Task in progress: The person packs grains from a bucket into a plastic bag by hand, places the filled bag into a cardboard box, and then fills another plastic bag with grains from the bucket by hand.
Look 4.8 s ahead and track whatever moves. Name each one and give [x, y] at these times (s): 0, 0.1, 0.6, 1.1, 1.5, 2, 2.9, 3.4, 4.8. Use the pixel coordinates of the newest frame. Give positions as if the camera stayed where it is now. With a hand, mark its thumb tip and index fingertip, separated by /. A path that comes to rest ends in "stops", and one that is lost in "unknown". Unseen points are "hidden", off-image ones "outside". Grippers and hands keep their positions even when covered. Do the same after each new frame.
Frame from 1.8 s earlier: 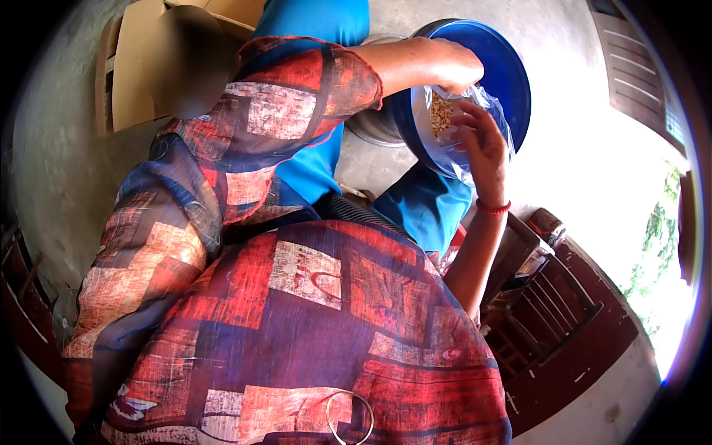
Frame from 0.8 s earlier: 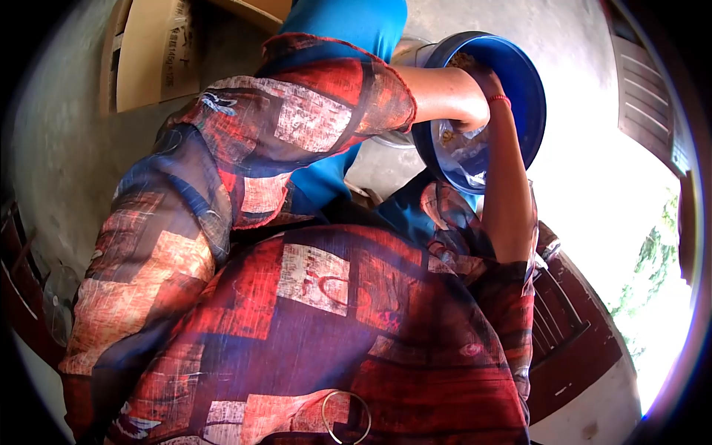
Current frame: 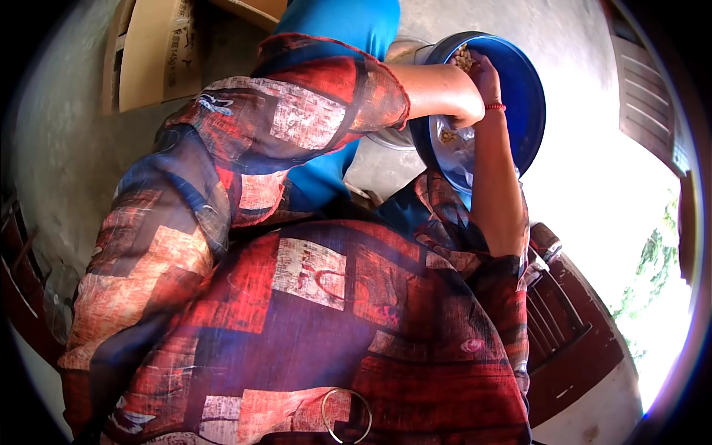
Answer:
clear plastic bag of corn: [454, 147] [454, 147] [463, 141] [457, 135] [470, 131] [472, 133] [472, 130] [471, 133] [465, 146]
left hand: [442, 116]/[445, 118] [442, 116]/[444, 118] [453, 103]/[457, 103] [457, 96]/[458, 95] [458, 100]/[458, 99] [456, 102]/[460, 102] [453, 110]/[455, 107] [448, 111]/[449, 108] [441, 118]/[443, 119]
right hand: [469, 50]/[456, 53] [474, 52]/[461, 54] [517, 83]/[505, 88] [473, 127]/[464, 118] [444, 148]/[441, 139] [443, 145]/[439, 137] [452, 145]/[446, 134] [448, 144]/[441, 136] [478, 79]/[474, 77]

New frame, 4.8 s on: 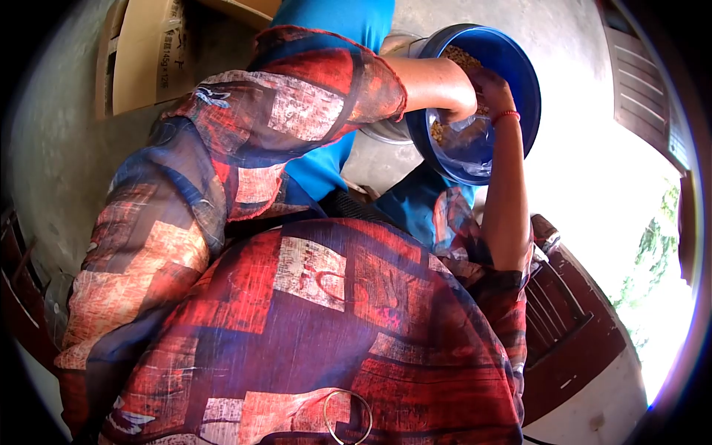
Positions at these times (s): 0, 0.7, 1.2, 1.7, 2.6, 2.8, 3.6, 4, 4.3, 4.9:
clear plastic bag of corn: [462, 139] [454, 140] [447, 138] [457, 134] [467, 124] [471, 135] [474, 142] [481, 143] stops
left hand: [437, 112]/[439, 113] [441, 107]/[444, 109] [441, 106]/[444, 107] [450, 95]/[454, 93] [459, 112]/[467, 102] [448, 135]/[463, 125] [430, 138]/[452, 131] [430, 139]/[452, 131] [429, 143]/[453, 135] [428, 146]/[456, 139]
right hand: [473, 71]/[469, 70] [453, 62]/[452, 63] [450, 47]/[436, 48] [511, 74]/[498, 76] [444, 135]/[443, 128] [441, 135]/[444, 125] [436, 131]/[439, 126] stops

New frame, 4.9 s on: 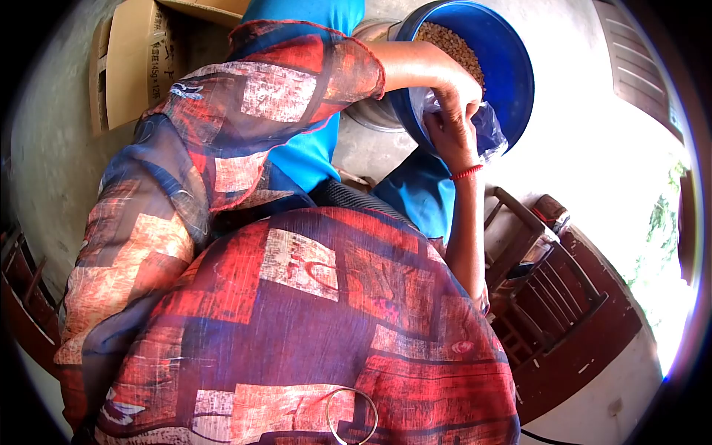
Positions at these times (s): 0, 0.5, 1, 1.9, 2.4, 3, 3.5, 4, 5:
clear plastic bag of corn: [481, 125] [484, 124] [481, 129] [455, 98] [453, 86] [455, 92] [458, 89] [460, 91] [449, 86]
left hand: [423, 129]/[452, 120] [419, 132]/[451, 123] [417, 136]/[453, 128] [453, 74]/[476, 67] [489, 31]/[514, 29] [473, 15]/[493, 20] outside/[528, 13] outside [530, 90]/[540, 95]
right hand: [427, 114]/[435, 110] [425, 117]/[430, 99] [425, 122]/[426, 111] [429, 115]/[431, 109] [449, 117]/[446, 116] [479, 177]/[482, 150] [506, 172]/[509, 148] [541, 176]/[535, 134] [505, 98]/[505, 81]

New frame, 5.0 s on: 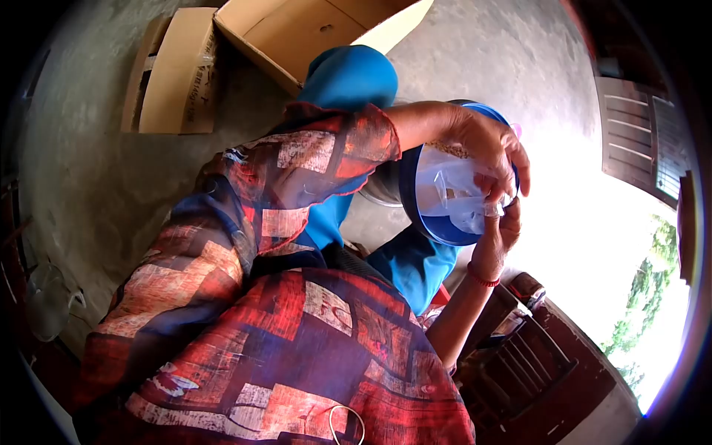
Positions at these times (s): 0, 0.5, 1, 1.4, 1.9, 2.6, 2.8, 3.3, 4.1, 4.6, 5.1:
clear plastic bag of corn: [451, 187] [455, 198] [471, 201] [451, 200] [463, 195] [435, 192] [431, 181] [419, 170] [442, 188] [532, 105] [325, 30]
blue plastic bucket: [456, 172] [456, 172] [456, 172] [456, 172] [456, 172] [456, 172] [456, 172] [442, 149] [444, 154] stops
left hand: [512, 198]/[520, 199] [479, 205]/[506, 174] [451, 181]/[481, 160] [441, 174]/[473, 156] [445, 207]/[471, 178] [464, 205]/[457, 203] [450, 179]/[444, 175] [437, 173]/[434, 167] [471, 185]/[466, 187] [624, 71]/[597, 95] [309, 27]/[310, 29]
right hand: [493, 199]/[495, 184] [525, 233]/[523, 233] [565, 259]/[560, 247] [485, 222]/[481, 221] [506, 219]/[512, 186] [490, 223]/[494, 218] [486, 226]/[502, 220] [487, 198]/[496, 191] [497, 186]/[510, 181] [507, 192]/[517, 182] [502, 187]/[513, 175]

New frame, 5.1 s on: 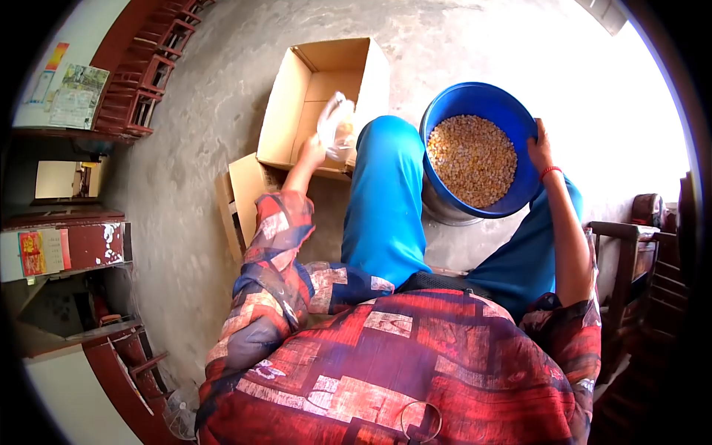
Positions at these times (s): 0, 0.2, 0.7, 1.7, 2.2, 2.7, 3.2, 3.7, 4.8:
clear plastic bag of corn: [338, 128] [327, 155] [336, 169] [316, 204] [292, 156] [293, 158] [298, 159] [297, 167] [297, 167]
blue plastic bucket: [481, 151] [482, 151] [485, 152] [490, 151] [495, 154] [491, 154] [492, 154] [492, 155] [508, 144]
large open cardboard box: [323, 106] [323, 106] [329, 119] [322, 185] stops
small taped cardboard box: [245, 200] [245, 200] [245, 200] [245, 200] [245, 200] [245, 200] [245, 200] [245, 200] [237, 216]
left hand: [324, 135]/[327, 135] [315, 168]/[314, 172] [322, 181]/[320, 184] [297, 193]/[298, 203] [265, 143]/[267, 144] [252, 178]/[256, 177] [295, 178]/[295, 174] [331, 212]/[330, 209] [252, 248]/[244, 243]
right hand: [533, 137]/[532, 120] [531, 138]/[529, 121] [532, 138]/[532, 123] [535, 138]/[534, 123] [537, 139]/[539, 123] [535, 140]/[535, 127] [535, 139]/[535, 126] [535, 139]/[534, 129] [547, 135]/[556, 124]

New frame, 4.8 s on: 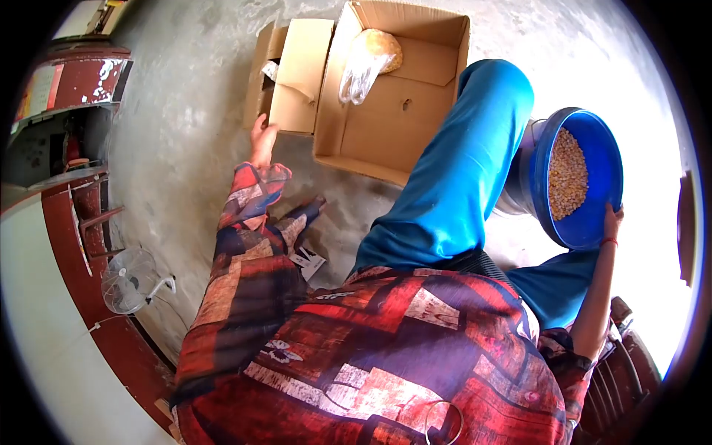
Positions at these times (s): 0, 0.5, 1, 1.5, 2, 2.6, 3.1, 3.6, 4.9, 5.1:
blue plastic bucket: [573, 178] [576, 180] [582, 187] [583, 187] [582, 187] [586, 190] [584, 191] [569, 179] [579, 180] [580, 181]
large open cardboard box: [392, 95] [392, 95] [392, 95] [392, 95] [392, 95] [392, 95] [392, 95] [359, 88] [523, 119] [523, 119]
small taped cardboard box: [287, 76] [286, 75] [290, 67] [290, 64] [296, 67] [292, 70] [274, 67] [357, 51] stops
left hand: [277, 121]/[267, 112] [278, 113]/[267, 108] [293, 97]/[274, 86] [292, 89]/[271, 102] [294, 114]/[273, 100] [286, 110]/[305, 122] [244, 121]/[228, 131] [310, 150]/[313, 148] [575, 131]/[577, 111] [575, 124]/[575, 103]
right hand: [607, 202]/[617, 200] [607, 204]/[618, 202] [609, 212]/[623, 213] [608, 210]/[621, 213] [606, 207]/[619, 208] [609, 212]/[625, 214] [608, 212]/[621, 212] [604, 206]/[618, 209] [603, 205]/[609, 206] [606, 206]/[615, 209]

